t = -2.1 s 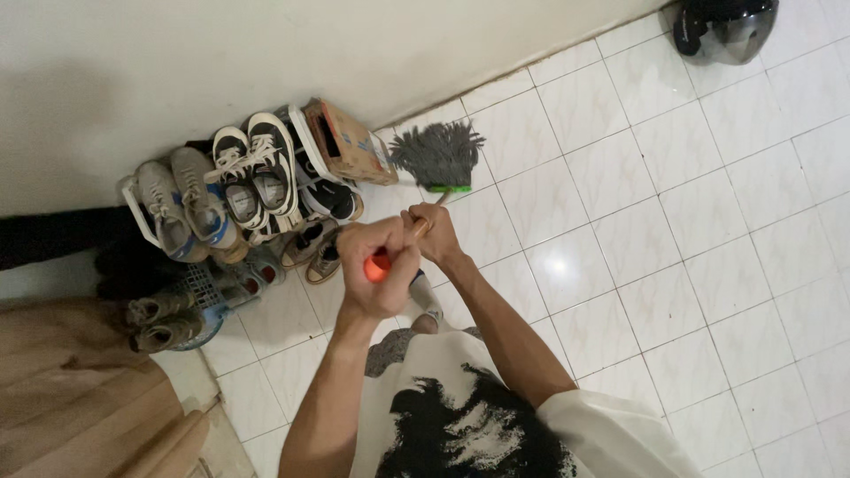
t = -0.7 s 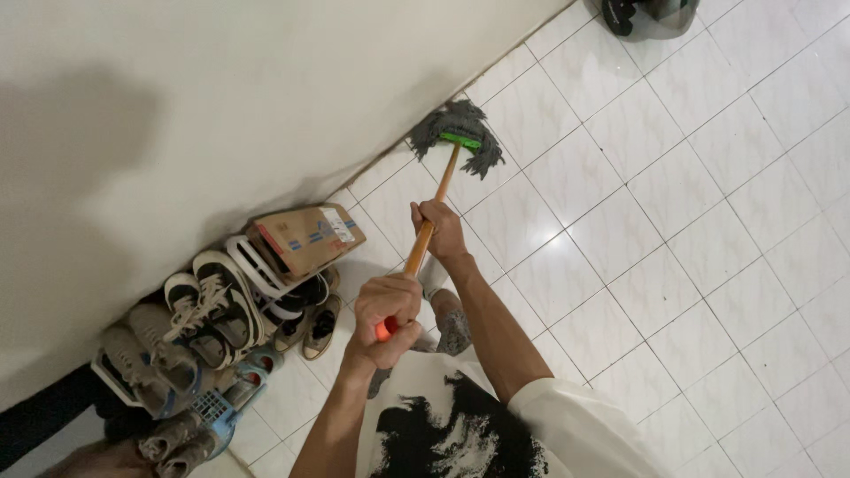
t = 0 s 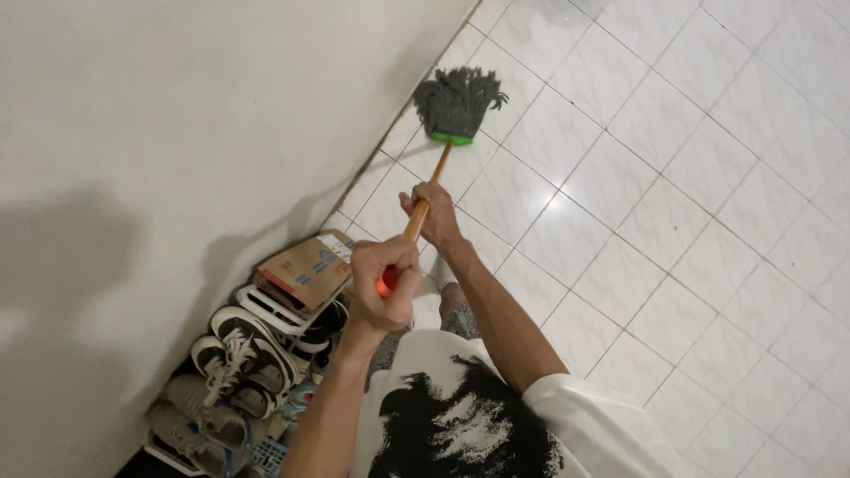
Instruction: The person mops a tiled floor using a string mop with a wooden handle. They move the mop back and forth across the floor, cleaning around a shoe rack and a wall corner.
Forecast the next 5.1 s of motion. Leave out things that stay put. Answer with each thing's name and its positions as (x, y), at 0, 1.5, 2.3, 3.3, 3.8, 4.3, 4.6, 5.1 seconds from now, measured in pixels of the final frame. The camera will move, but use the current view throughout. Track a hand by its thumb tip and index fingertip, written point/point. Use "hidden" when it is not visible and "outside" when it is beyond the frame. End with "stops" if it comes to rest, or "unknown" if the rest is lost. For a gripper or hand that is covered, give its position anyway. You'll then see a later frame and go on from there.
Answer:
gray string mop with wooden handle: (452, 135) (554, 29) (496, 158) (500, 129) (494, 138) (499, 144) (526, 98) (572, 41)
left hand: (411, 266)/(392, 277) (490, 202)/(476, 195) (403, 209)/(373, 208) (395, 292)/(376, 286) (412, 313)/(393, 308) (414, 316)/(396, 310) (454, 271)/(438, 267) (523, 217)/(508, 210)
right hand: (401, 197)/(418, 206) (478, 132)/(489, 144) (415, 179)/(426, 201) (418, 195)/(434, 210) (423, 208)/(438, 221) (426, 215)/(440, 229) (453, 180)/(465, 193) (489, 142)/(502, 156)

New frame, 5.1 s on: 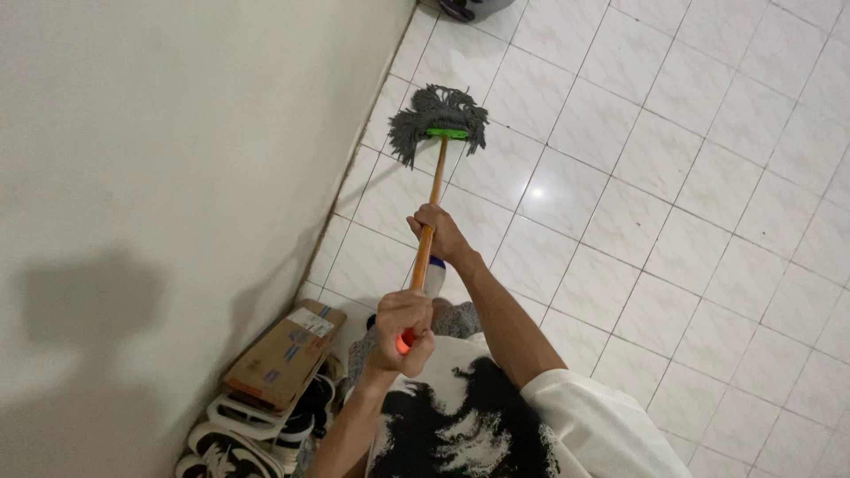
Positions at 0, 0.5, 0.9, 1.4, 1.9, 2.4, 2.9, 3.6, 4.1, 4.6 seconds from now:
gray string mop with wooden handle: (446, 134) (472, 46) (450, 90) (406, 131) outside outside (450, 88) outside outside (564, 64)
left hand: (418, 337)/(400, 338) (455, 218)/(444, 219) (433, 189)/(415, 203) (353, 75)/(325, 90) (392, 108)/(368, 111) (389, 60)/(369, 63) (397, 21)/(362, 27) (482, 83)/(466, 75) (498, 52)/(476, 49) outside
right hand: (409, 221)/(424, 231) (437, 165)/(444, 152) (401, 164)/(418, 170) (354, 175)/(358, 173) (380, 90)/(397, 105) (388, 52)/(401, 65) (398, 129)/(402, 134) (459, 69)/(467, 90) (467, 65)/(477, 80) (466, 81)/(471, 104)

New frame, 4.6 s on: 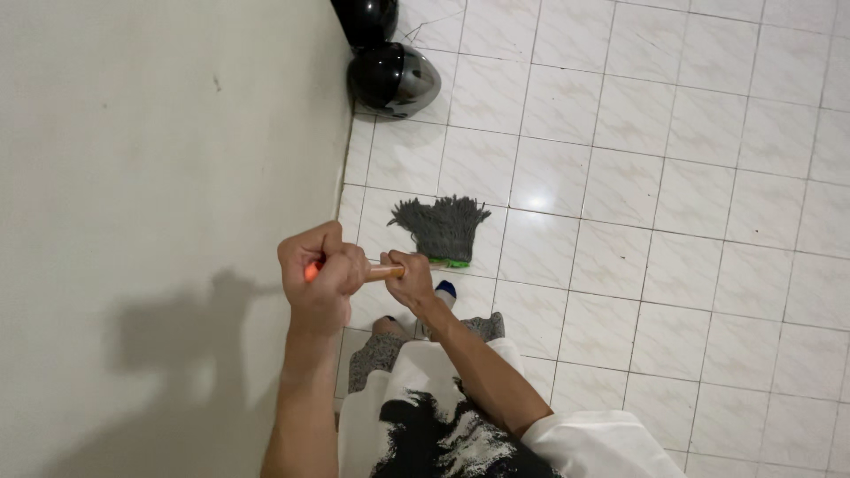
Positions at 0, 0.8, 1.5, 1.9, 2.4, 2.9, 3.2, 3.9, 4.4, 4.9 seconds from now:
gray string mop with wooden handle: (446, 255) (507, 109) (518, 135) (485, 267) (519, 377) outside outside outside outside outside
left hand: (341, 258)/(321, 275) (433, 212)/(406, 204) (441, 150)/(406, 146) (523, 197)/(492, 178) (526, 407)/(517, 377) outside outside outside outside outside
right hand: (380, 254)/(392, 270) (451, 153)/(455, 172) (448, 154)/(452, 172) (449, 233)/(443, 240) (485, 324)/(475, 324) (519, 417)/(503, 426) (492, 428)/(489, 439) (433, 457)/(420, 459) outside outside

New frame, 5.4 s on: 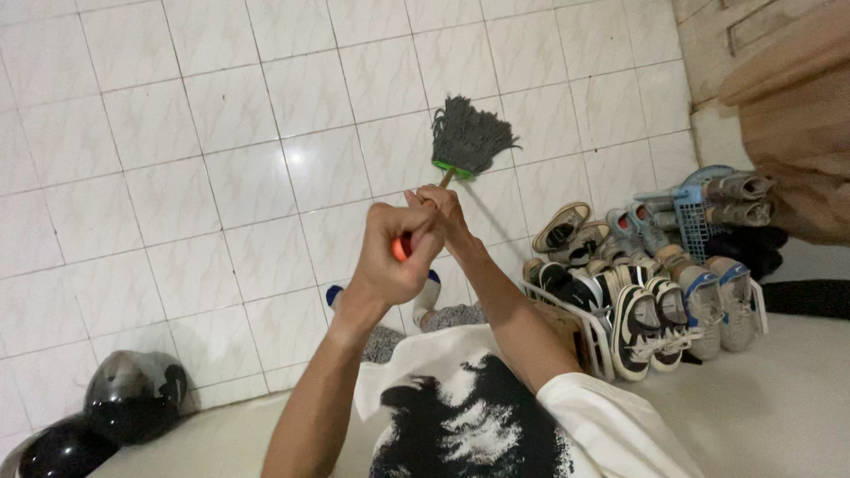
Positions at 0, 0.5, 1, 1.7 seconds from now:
gray string mop with wooden handle: (454, 166) (339, 278) (275, 201) (234, 178)
left hand: (433, 235)/(400, 252) (271, 249)/(238, 283) (218, 322)/(178, 344) (167, 295)/(133, 317)
right hand: (409, 198)/(432, 211) (285, 273)/(311, 285) (288, 227)/(312, 242) (262, 223)/(283, 230)

